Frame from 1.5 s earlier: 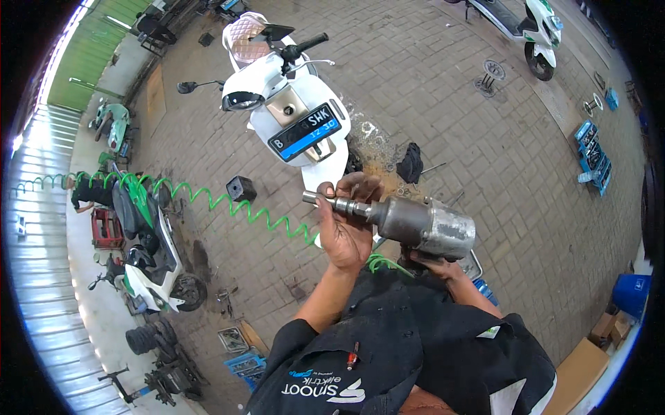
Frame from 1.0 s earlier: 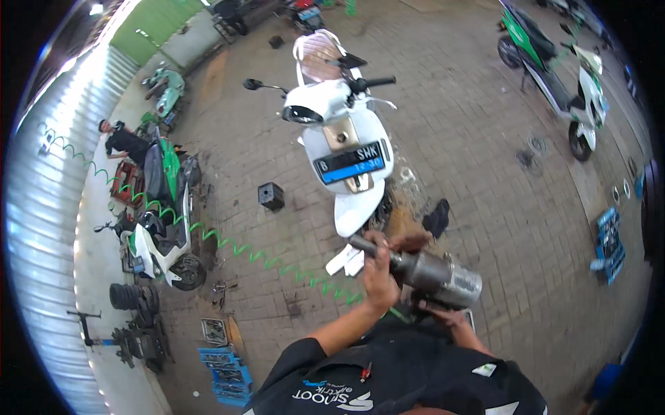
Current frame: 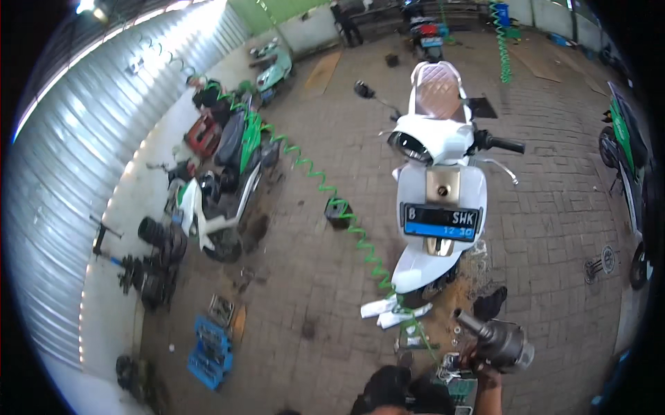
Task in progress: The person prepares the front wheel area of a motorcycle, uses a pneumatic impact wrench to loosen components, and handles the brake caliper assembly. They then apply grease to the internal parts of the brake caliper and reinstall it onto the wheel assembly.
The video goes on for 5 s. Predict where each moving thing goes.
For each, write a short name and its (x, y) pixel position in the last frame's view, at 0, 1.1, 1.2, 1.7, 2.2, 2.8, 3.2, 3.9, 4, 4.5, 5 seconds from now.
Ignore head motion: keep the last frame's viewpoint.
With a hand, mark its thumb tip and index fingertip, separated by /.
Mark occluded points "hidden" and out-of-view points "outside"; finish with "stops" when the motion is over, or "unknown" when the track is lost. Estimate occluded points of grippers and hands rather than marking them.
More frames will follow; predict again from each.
pneumatic impact wrench: (501, 345) (471, 301) (470, 300) (472, 292) (468, 292) (469, 293) (472, 295) (467, 300) stops
green coiled air hose: (324, 187) (408, 288) (415, 286) (407, 295) (409, 290) (415, 290) stops
left hand: (408, 414)/(407, 413) (451, 281)/(456, 282) (453, 281)/(459, 282) (454, 274)/(459, 275) (454, 271)/(456, 277) (454, 272)/(457, 278) (455, 276)/(458, 277) (451, 284)/(455, 285) stops
right hand: (472, 366)/(473, 351) (462, 312)/(462, 311) (462, 310)/(463, 309) (463, 300)/(465, 299) (459, 300)/(461, 299) (462, 297)/(460, 298) (465, 300)/(462, 300) (459, 306)/(457, 308) stops

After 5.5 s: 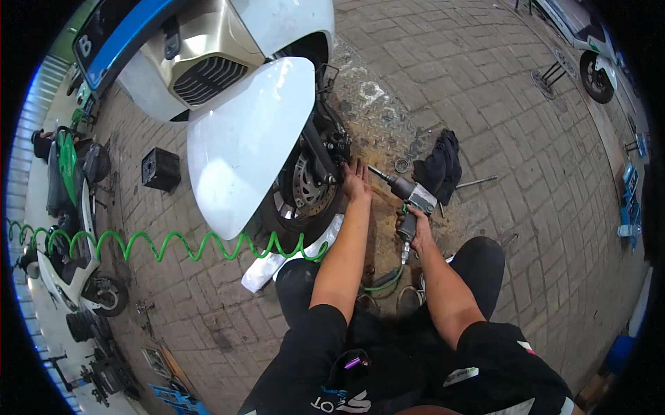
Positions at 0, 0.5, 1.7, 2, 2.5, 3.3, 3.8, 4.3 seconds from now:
pneumatic impact wrench: (414, 194) (396, 225) (388, 187) stops
green coiled air hose: (175, 243) (167, 237) (266, 270) stops
left hand: (340, 164)/(345, 158) (339, 166)/(353, 164) (424, 206)/(413, 201) (396, 195)/(388, 189) (276, 189)/(270, 189) (243, 154)/(226, 143) (254, 159)/(229, 147) (256, 164)/(228, 148)
right hand: (408, 204)/(402, 207) (391, 233)/(395, 241) (430, 179)/(423, 185) (444, 235)/(444, 239) (484, 274)/(484, 272) (319, 148)/(333, 125) (326, 143)/(339, 124) (331, 143)/(344, 125)

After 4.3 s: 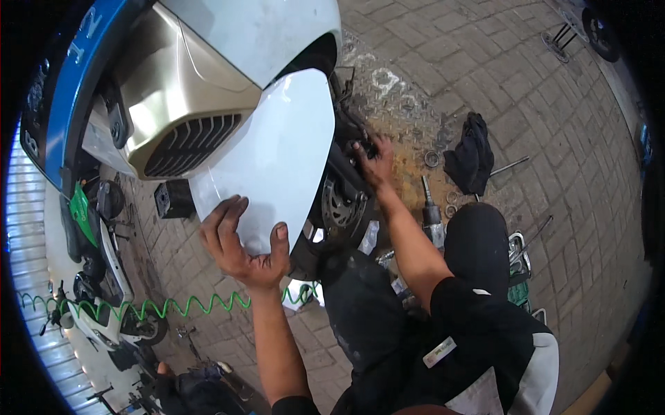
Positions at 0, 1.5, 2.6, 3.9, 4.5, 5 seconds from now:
dark metal brake caliper: (365, 145) (367, 141) (387, 155) (387, 218) (367, 216) (375, 223)
left hand: (282, 219)/(244, 203) (286, 245)/(233, 211) (291, 238)/(240, 208) (350, 214)/(369, 185) (325, 207)/(355, 178) (327, 209)/(367, 185)
right hand: (355, 149)/(367, 127) (354, 154)/(361, 126) (381, 130)/(379, 137) (503, 238)/(493, 225) (465, 324)/(465, 319) (455, 319)/(459, 309)

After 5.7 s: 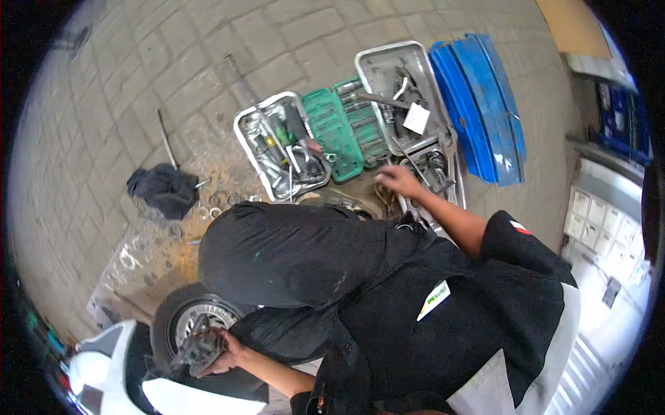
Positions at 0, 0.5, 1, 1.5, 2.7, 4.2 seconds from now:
dark metal brake caliper: (202, 348) (181, 361) (185, 341) (188, 330) (180, 309) (173, 299)
yellow-handled screwdriver: hidden (430, 208) (426, 208) (451, 210) (199, 291) (183, 272)
left hand: (196, 373)/(186, 336) (173, 372)/(171, 338) (174, 355)/(177, 328) (176, 350)/(174, 323) (176, 314)/(173, 306) (162, 311)/(163, 290)
right hand: (382, 178)/(381, 172) (434, 218)/(438, 212) (421, 210)/(431, 203) (452, 210)/(449, 214) (190, 295)/(200, 295) (190, 281)/(177, 260)

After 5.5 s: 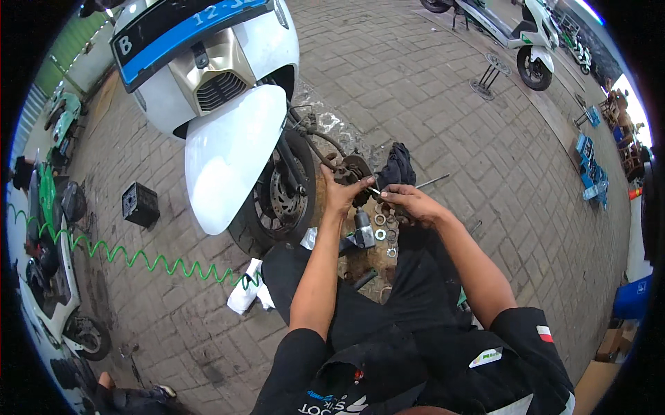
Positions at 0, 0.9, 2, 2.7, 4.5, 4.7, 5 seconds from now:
dark metal brake caliper: (352, 172) (359, 165) (359, 161) (360, 168) (328, 195) (315, 205) (280, 208)
yellow-handled screwdriver: (387, 197) (382, 191) (387, 198) (394, 190) hidden (434, 293) (458, 306)
left hand: (371, 180)/(339, 158) (381, 162)/(352, 157) (374, 159)/(349, 151) (376, 170)/(351, 157) (318, 170)/(331, 173) (327, 173)/(334, 176) (276, 186)/(285, 187)
right hand: (383, 193)/(383, 201) (382, 185)/(379, 196) (386, 197)/(382, 206) (391, 190)/(392, 203) (443, 285)/(446, 282) (441, 296)/(446, 296) (443, 305)/(447, 306)

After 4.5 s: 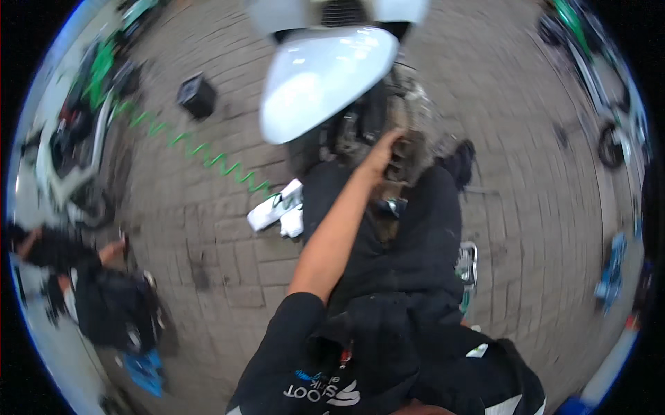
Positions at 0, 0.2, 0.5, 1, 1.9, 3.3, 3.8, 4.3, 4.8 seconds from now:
dark metal brake caliper: (405, 156) (389, 158) (355, 146) (344, 133) (349, 119) (358, 122) (361, 122) (358, 124) (355, 124)
yellow-handled screwdriver: hidden (439, 295) (454, 318) (434, 347) (437, 335) stops
left hand: (408, 129)/(415, 138) (413, 136)/(416, 141) (363, 124)/(367, 129) (352, 113)/(356, 122) (375, 114)/(367, 117) (391, 126)/(383, 127) (398, 122)/(389, 123) (382, 118)/(375, 120) (373, 115)/(367, 118)
right hand: (449, 293)/(452, 291) (443, 301)/(446, 304) (440, 310)/(442, 313) (423, 344)/(421, 346) (362, 359)/(367, 368) (383, 362)/(387, 362) (382, 364)/(393, 362) (380, 366)/(390, 362) (390, 370)/(398, 368)

